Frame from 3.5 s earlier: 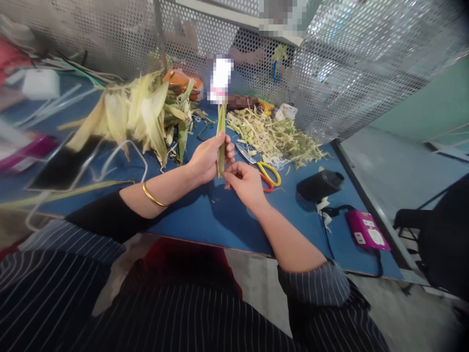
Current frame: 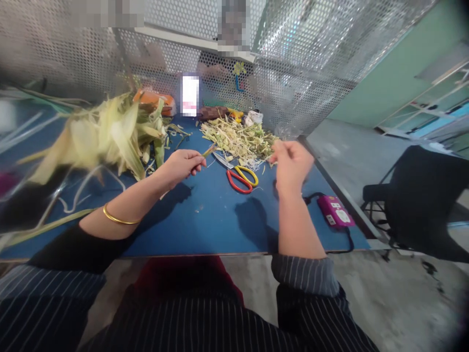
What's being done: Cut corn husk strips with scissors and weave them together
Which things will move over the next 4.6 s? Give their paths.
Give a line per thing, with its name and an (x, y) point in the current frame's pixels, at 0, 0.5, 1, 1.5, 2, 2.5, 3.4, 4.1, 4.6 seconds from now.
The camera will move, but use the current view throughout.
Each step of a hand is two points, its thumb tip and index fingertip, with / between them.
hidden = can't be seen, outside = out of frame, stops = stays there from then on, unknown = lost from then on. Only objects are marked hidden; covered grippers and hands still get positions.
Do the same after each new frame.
bundle of corn husk strips: (189, 168) (188, 173) (191, 175) (191, 177) (190, 176) (192, 173) (180, 170) (178, 163) (176, 161)
red and yellow scissors: (235, 173) (235, 173) (226, 174) (226, 174) (226, 174) (226, 174) (226, 174) (223, 175) (240, 200)
length of white string: hidden hidden (257, 163) (248, 164) (261, 157) (251, 152) (227, 164) (207, 163) (208, 163)
left hand: (204, 160)/(204, 167) (200, 156)/(201, 161) (204, 160)/(204, 165) (205, 162)/(205, 167) (206, 162)/(204, 166) (208, 156)/(207, 163) (196, 157)/(196, 159) (189, 147)/(191, 153) (188, 146)/(189, 151)
right hand: (277, 143)/(272, 150) (252, 182)/(254, 181) (263, 161)/(258, 164) (246, 159)/(243, 160) (273, 143)/(271, 145) (253, 143)/(252, 149) (261, 171)/(261, 173) (217, 184)/(227, 178) (256, 220)/(249, 193)

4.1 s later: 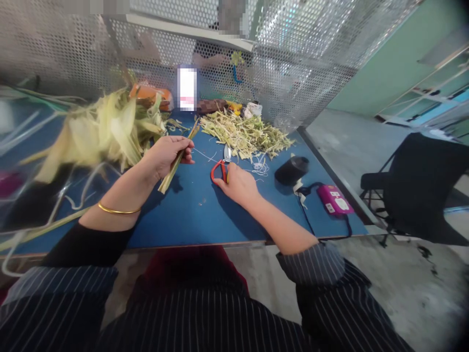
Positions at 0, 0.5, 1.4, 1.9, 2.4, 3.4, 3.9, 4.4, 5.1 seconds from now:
bundle of corn husk strips: (180, 157) (178, 156) (180, 158) (179, 160) (192, 172) (198, 176) (195, 174) (189, 173) (196, 175)
red and yellow scissors: (224, 168) (242, 192) (250, 189) (254, 192) (251, 195) stops
length of white string: (209, 157) (209, 157) (210, 159) (202, 163) (211, 159) (208, 171) (214, 165) (216, 153) (217, 160)
left hand: (190, 142)/(192, 147) (189, 141)/(191, 146) (191, 141)/(193, 146) (193, 143)/(192, 148) (210, 158)/(210, 166) (216, 161)/(215, 168) (210, 159)/(213, 163) (202, 153)/(203, 157) (214, 157)/(214, 161)
right hand: (219, 178)/(228, 171) (258, 211)/(251, 185) (251, 174)/(243, 187) (256, 199)/(258, 187) (213, 154)/(209, 148) (218, 161)/(213, 154) (217, 165)/(218, 168) (231, 155)/(232, 159) (224, 160)/(225, 164)

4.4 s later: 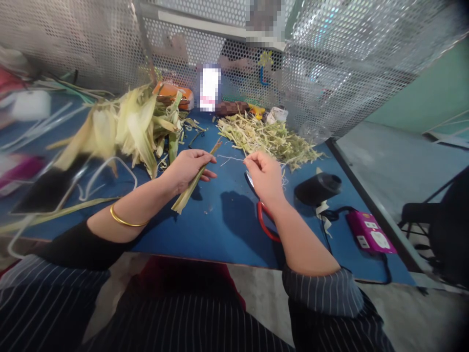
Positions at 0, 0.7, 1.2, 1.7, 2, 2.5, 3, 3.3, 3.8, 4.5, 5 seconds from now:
bundle of corn husk strips: (197, 177) (204, 181) (209, 186) (207, 171) (210, 173) (209, 187) (212, 181) (212, 178) (215, 175) (209, 185) (206, 177)
length of white string: (229, 158) (230, 167) (231, 182) (222, 168) (220, 172) (228, 185) (228, 168) (224, 170) (224, 171) (231, 171) (221, 170)
left hand: (214, 157)/(215, 162) (226, 163)/(226, 167) (226, 189)/(228, 197) (222, 165)/(223, 172) (221, 169)/(223, 172) (223, 189)/(224, 197) (227, 169)/(227, 170) (224, 166)/(226, 167) (220, 169)/(226, 169) (233, 175)/(229, 176) (225, 166)/(225, 168)
right hand: (246, 162)/(247, 168) (238, 168)/(238, 172) (234, 173)/(235, 178) (228, 178)/(227, 184) (221, 182)/(221, 189) (232, 173)/(233, 183) (238, 164)/(237, 169) (231, 170)/(226, 175) (228, 176)/(225, 184) (235, 170)/(234, 177) (232, 172)/(227, 179)

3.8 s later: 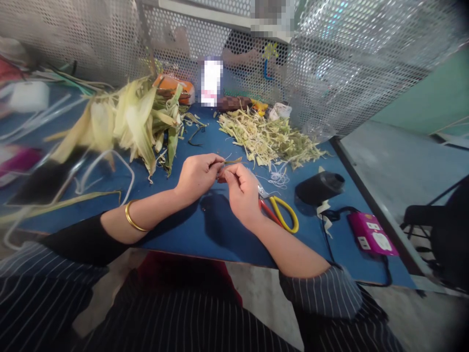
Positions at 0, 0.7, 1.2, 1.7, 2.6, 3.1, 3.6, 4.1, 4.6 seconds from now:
bundle of corn husk strips: (214, 171) (208, 181) (205, 173) (208, 176) (201, 175) (203, 179) (198, 177) (207, 204) (215, 211)
length of white string: (223, 167) (230, 168) (219, 166) (221, 170) (221, 169) (219, 178) (224, 171) (224, 180) (221, 177)
left hand: (219, 165)/(225, 166) (232, 171)/(228, 173) (224, 163)/(224, 164) (223, 167)/(224, 168) (223, 164)/(224, 165) (220, 171)/(225, 172) (219, 174)/(226, 175) (217, 182)/(223, 182) (215, 178)/(218, 176)
right hand: (227, 173)/(223, 181) (234, 166)/(233, 174) (231, 169)/(225, 176) (227, 174)/(222, 183) (228, 171)/(225, 179) (225, 174)/(222, 181) (230, 171)/(227, 180) (230, 175)/(227, 181) (228, 177)/(227, 183)

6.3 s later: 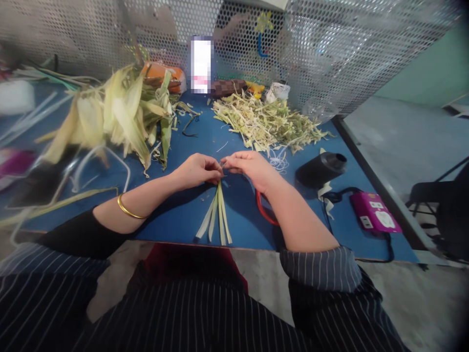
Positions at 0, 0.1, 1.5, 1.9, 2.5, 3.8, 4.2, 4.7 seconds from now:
bundle of corn husk strips: (218, 205) (218, 205) (212, 203) (198, 196) (200, 194) (200, 188) (199, 190) (195, 195)
left hand: (223, 177)/(223, 177) (224, 176)/(222, 176) (217, 171)/(220, 170) (215, 168)/(220, 169) (216, 165)/(220, 167) (215, 160)/(211, 161) (218, 161)/(211, 161) (213, 167)/(209, 167)
right hand: (227, 159)/(226, 165) (237, 151)/(235, 153) (230, 172)/(219, 166) (225, 171)/(221, 164) (224, 168)/(222, 161) (230, 165)/(226, 168) (224, 169)/(221, 172) (222, 173)/(219, 177)

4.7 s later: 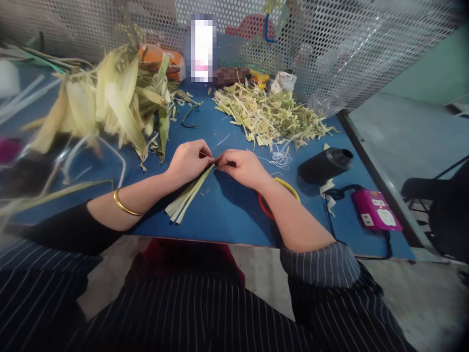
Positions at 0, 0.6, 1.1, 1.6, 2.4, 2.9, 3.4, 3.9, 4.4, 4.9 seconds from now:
bundle of corn husk strips: (193, 190) (193, 189) (190, 180) (195, 176) (201, 190) stops
length of white string: (215, 162) (213, 164) (216, 156) (217, 151) (218, 154) (214, 156) (219, 156) (218, 161) (221, 161) (222, 160)
left hand: (213, 160)/(209, 161) (208, 162)/(207, 163) (207, 155)/(210, 154) (212, 146)/(204, 157) (215, 145)/(208, 154) (217, 146)/(211, 156) (219, 150)/(211, 159) (218, 152)/(212, 161) (221, 167)/(222, 162) (221, 159)/(220, 162)
right hand: (222, 167)/(219, 171) (231, 171)/(226, 179) (222, 160)/(228, 166) (226, 148)/(228, 157) (223, 155)/(226, 157) (225, 148)/(223, 156) (223, 158)/(227, 168) (222, 161)/(227, 169) (222, 156)/(224, 163) (223, 162)/(217, 157)

